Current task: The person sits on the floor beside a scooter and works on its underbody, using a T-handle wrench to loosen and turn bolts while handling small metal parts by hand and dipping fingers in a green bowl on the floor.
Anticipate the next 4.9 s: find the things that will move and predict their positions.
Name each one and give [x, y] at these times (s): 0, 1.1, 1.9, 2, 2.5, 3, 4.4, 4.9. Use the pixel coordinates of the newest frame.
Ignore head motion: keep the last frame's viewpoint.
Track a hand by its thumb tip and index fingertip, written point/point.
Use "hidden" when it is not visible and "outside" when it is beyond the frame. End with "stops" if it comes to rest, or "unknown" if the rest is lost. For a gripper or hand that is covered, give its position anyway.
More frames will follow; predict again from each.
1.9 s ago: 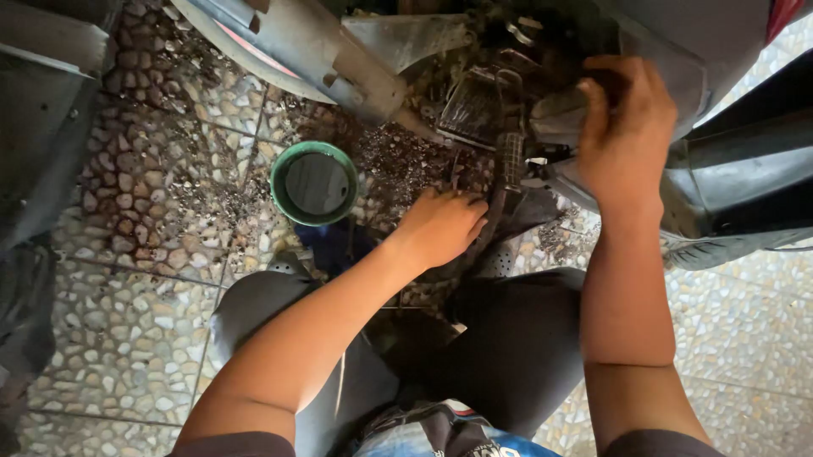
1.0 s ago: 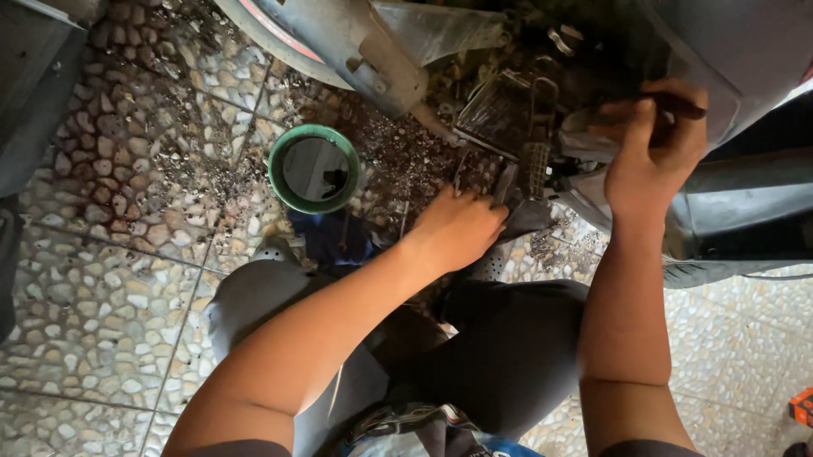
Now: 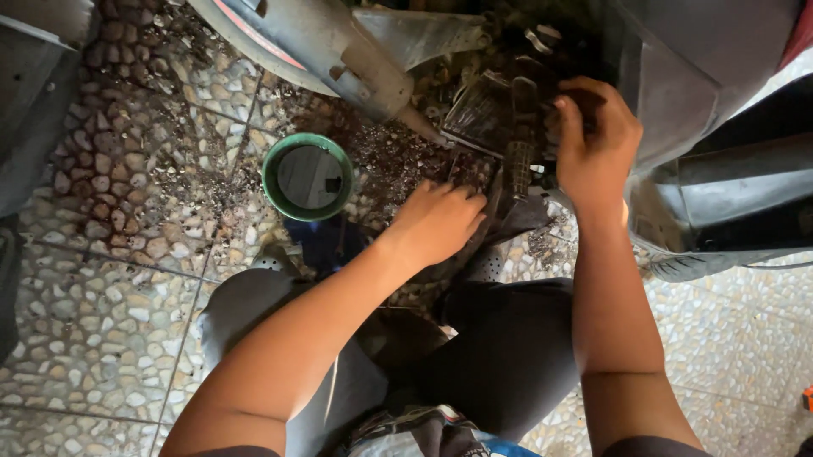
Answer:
left hand: [479, 218]/[476, 206] [414, 161]/[400, 146] [419, 170]/[407, 149] [413, 173]/[402, 156] [391, 269]/[382, 235] [402, 294]/[397, 261] [325, 316]/[307, 251] [316, 316]/[303, 254]
right hand: [567, 96]/[568, 94] [506, 140]/[509, 109] [494, 146]/[503, 113] [486, 152]/[494, 128] [475, 181]/[479, 156] [481, 181]/[484, 158] [472, 142]/[484, 105] [480, 124]/[495, 92]

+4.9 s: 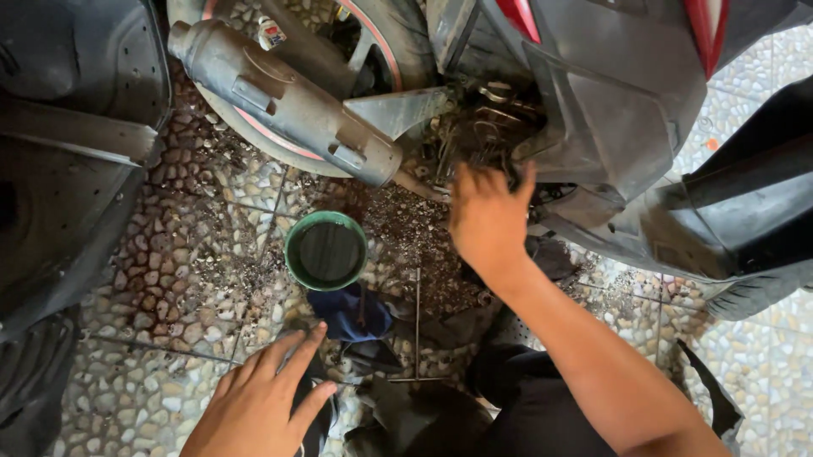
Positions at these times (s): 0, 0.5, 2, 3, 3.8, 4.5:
small dark cleaning brush: hidden hidden hidden [538, 132] [503, 107] [499, 107]
left hand: [326, 383]/[315, 325] [330, 386]/[316, 331] [368, 382]/[357, 323] [388, 355]/[379, 308] [423, 322]/[412, 295] [429, 323]/[420, 293]
right hand: [457, 189]/[464, 162] [464, 191]/[471, 165] [445, 199]/[443, 169] [524, 121]/[528, 117] [495, 122]/[505, 112] [499, 99]/[509, 98]

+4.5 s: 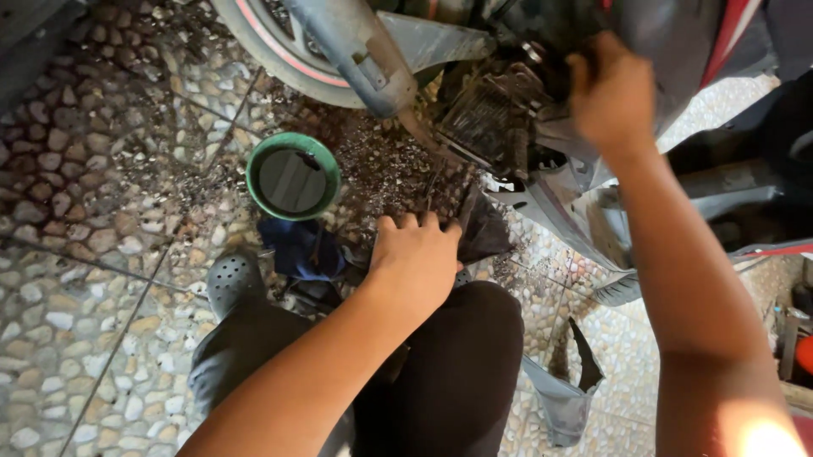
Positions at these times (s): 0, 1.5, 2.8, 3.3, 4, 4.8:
small dark cleaning brush: [582, 63] hidden [446, 137] [472, 144] [491, 154] [502, 161]
left hand: [456, 267]/[447, 234] [438, 270]/[428, 231] [387, 248]/[373, 197] [376, 249]/[362, 196] [367, 266]/[354, 207] [379, 270]/[367, 210]
right hand: [587, 55]/[595, 58] [512, 190]/[522, 172] [439, 175]/[442, 155] [467, 172]/[478, 159] [475, 179]/[485, 167] [485, 184]/[498, 171]

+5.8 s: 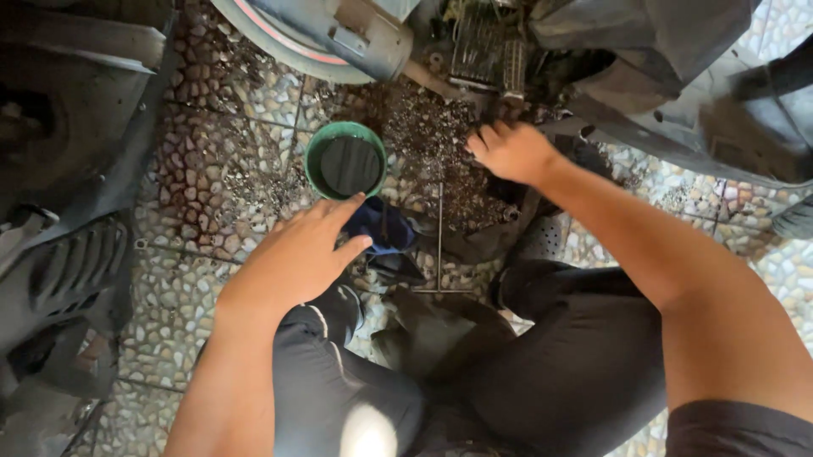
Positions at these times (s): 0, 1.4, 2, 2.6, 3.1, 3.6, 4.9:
small dark cleaning brush: [483, 117] [521, 113] [511, 124] [520, 117] [533, 107] [514, 112] [459, 111]
right hand: [476, 149]/[477, 136] [500, 153]/[508, 141] [505, 156]/[499, 145] [516, 149]/[519, 140] [523, 147]/[519, 132] [513, 150]/[510, 138] [459, 144]/[460, 136]

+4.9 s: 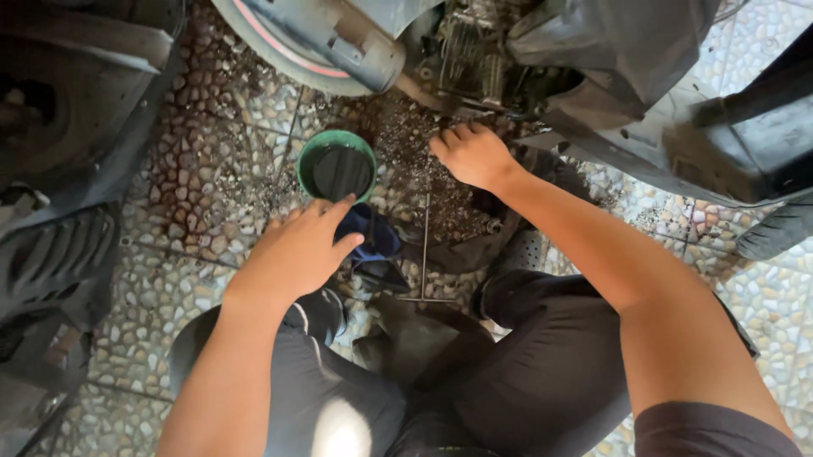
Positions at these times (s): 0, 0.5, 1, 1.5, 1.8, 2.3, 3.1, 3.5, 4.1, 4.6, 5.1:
small dark cleaning brush: [447, 121] [438, 117] [440, 123] [437, 99] [425, 97] [412, 102] [415, 20] [423, 30] [429, 34] [437, 30] [416, 48]
left hand: [357, 240]/[347, 195] [360, 248]/[359, 209] [343, 164]/[331, 146] [377, 154]/[369, 139] [377, 156]/[367, 142] [377, 158]/[368, 144] [380, 162]/[372, 149] [375, 157]/[369, 141] [345, 149]/[338, 131] [336, 143]/[328, 128] [339, 144]/[333, 130]
right hand: [447, 151]/[448, 144] [426, 144]/[436, 139] [436, 160]/[435, 138] [429, 139]/[433, 117] [423, 137]/[425, 113] [405, 126]/[418, 116] [390, 61]/[397, 26] [408, 75]/[416, 27] [423, 85]/[424, 41] [423, 77]/[427, 38] [412, 96]/[413, 59]

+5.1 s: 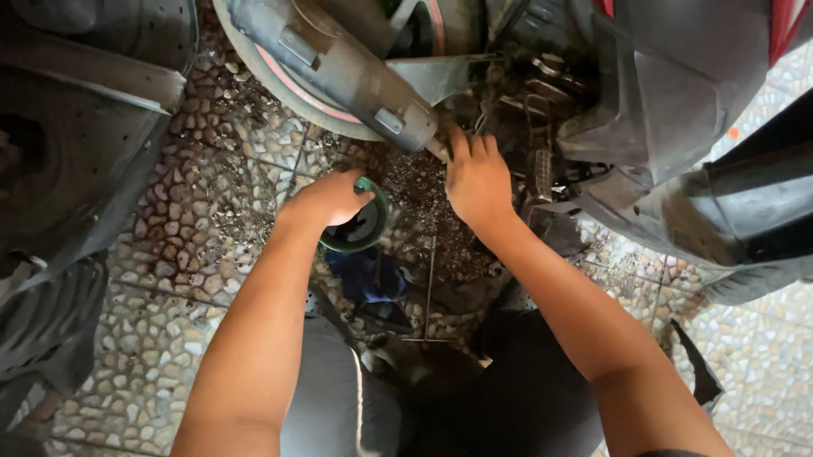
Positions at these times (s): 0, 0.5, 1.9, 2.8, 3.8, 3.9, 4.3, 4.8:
small dark cleaning brush: [462, 114] [469, 102] [435, 86] [405, 95] [412, 92] [426, 102] [442, 104] [456, 107]
left hand: [370, 195]/[359, 176] [371, 198]/[360, 173] [373, 201]/[360, 182] [374, 201]/[365, 181] [374, 202]/[365, 185] [375, 202]/[365, 184] [379, 200]/[370, 181] [401, 191]/[389, 170]
right hand: [454, 158]/[458, 124] [445, 139]/[461, 106] [428, 141]/[432, 107] [405, 136]/[400, 108] [399, 138]/[405, 104] [399, 139]/[410, 110] [412, 135]/[426, 117] [438, 138]/[450, 113]

